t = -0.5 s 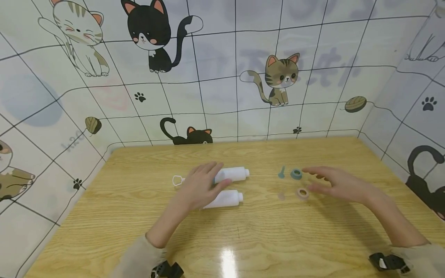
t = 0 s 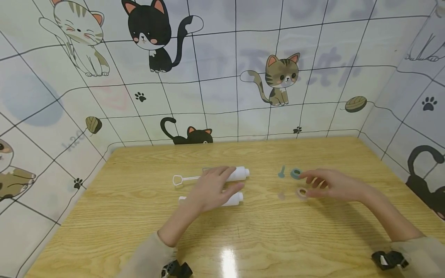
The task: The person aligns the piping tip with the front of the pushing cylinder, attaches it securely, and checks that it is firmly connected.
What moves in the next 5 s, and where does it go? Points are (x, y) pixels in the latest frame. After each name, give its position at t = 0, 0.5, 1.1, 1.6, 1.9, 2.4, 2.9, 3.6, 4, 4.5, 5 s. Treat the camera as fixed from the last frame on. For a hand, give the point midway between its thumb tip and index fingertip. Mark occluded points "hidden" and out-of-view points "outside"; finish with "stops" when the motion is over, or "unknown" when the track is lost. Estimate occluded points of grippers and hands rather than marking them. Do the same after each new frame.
pink coupler ring: (302, 192) (302, 192) (302, 192) (305, 195) (305, 195) (306, 194) (305, 192) (303, 180) (298, 177) (295, 176) (292, 175)
pink piping tip: (282, 195) (282, 195) (282, 195) (282, 195) (282, 195) (282, 191) (282, 189) (280, 188) (277, 185) (275, 183) (272, 178)
left hand: (242, 176) (256, 181) (271, 185) (279, 190) (281, 190) (287, 192) (288, 193) (289, 190) (285, 188) (279, 187) (276, 181)
right hand: (305, 186) (304, 192) (304, 197) (307, 197) (308, 196) (309, 194) (309, 193) (308, 181) (303, 178) (300, 179) (298, 177)

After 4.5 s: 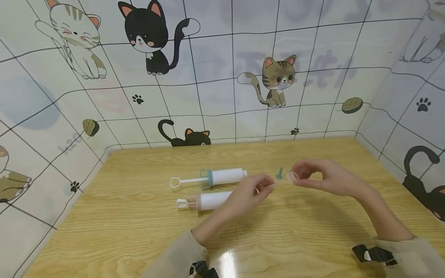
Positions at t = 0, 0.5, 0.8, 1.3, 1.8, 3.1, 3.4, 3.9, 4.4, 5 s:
pink coupler ring: (293, 177) (289, 176) (286, 175) (282, 178) (281, 179) (277, 178) (277, 178) (277, 176) (275, 177) (272, 178)
pink piping tip: (273, 184) (270, 180) (271, 180) (271, 181) (273, 183) (283, 176) stops
left hand: (277, 188) (273, 182) (276, 183) (276, 185) (280, 187) (275, 181) stops
right hand: (298, 180) (295, 177) (293, 178) (289, 181) (288, 182) (285, 181) (285, 180) (285, 179) (283, 180) (280, 182)

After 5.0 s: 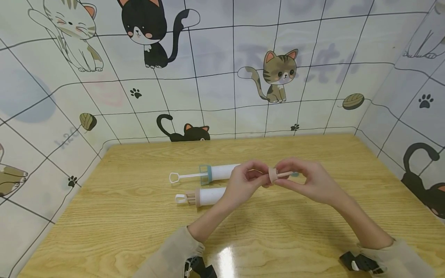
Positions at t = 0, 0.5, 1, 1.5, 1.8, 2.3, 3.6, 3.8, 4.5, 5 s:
left hand: (274, 176) (272, 176) (271, 175) (272, 177) (273, 176) (273, 175) (253, 178) (248, 182) (235, 187) (229, 193)

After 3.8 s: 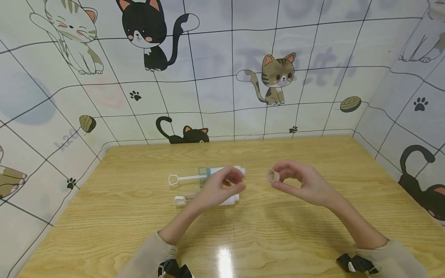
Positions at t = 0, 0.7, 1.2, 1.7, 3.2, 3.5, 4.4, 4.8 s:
white piping cylinder with pink collar: (221, 202) (221, 202) (217, 197) (214, 197) (221, 189) (223, 190) (229, 196) (230, 198)
pink coupler ring: (273, 177) (273, 177) (273, 177) (272, 178) (270, 181) (269, 183) (264, 192) (261, 195)
left hand: (247, 183) (234, 189) (228, 194) (223, 202) (234, 191) (237, 193) (244, 197) (245, 200)
right hand: (277, 180) (276, 181) (276, 181) (276, 181) (273, 185) (273, 187) (267, 195) (264, 198)

